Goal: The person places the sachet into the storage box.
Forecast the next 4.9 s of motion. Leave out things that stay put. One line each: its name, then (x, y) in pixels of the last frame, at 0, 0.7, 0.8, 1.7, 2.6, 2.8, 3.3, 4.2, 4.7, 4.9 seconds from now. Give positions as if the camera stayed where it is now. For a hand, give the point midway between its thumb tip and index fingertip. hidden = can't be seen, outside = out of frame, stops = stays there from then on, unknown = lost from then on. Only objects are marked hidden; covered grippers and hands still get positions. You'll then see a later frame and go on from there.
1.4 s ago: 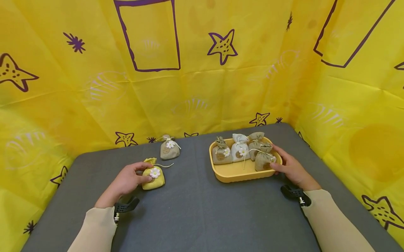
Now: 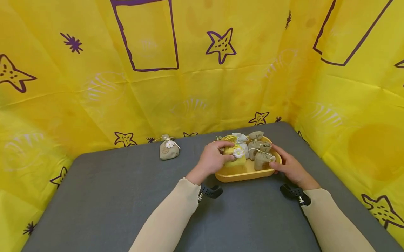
yellow sachet with white flower: (235, 154) (248, 160) stops
beige sachet with white flower: (169, 149) (169, 149) (169, 149) (169, 149) (169, 149) (169, 149) (169, 149) (173, 151) (176, 165) (177, 165)
left hand: (233, 153) (248, 159) (248, 159) (248, 161) (195, 161) (161, 164) (138, 158) (168, 150) (173, 162) (175, 164)

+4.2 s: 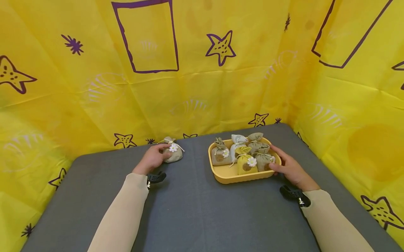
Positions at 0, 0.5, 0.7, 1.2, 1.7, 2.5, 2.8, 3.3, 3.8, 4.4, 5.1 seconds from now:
beige sachet with white flower: (172, 152) (175, 166) (177, 166) (180, 168) (183, 165) (218, 154) (226, 160) (227, 165) stops
left hand: (168, 151) (173, 163) (175, 165) (178, 166) (179, 165) (213, 152) (222, 157) (224, 162) (223, 165) stops

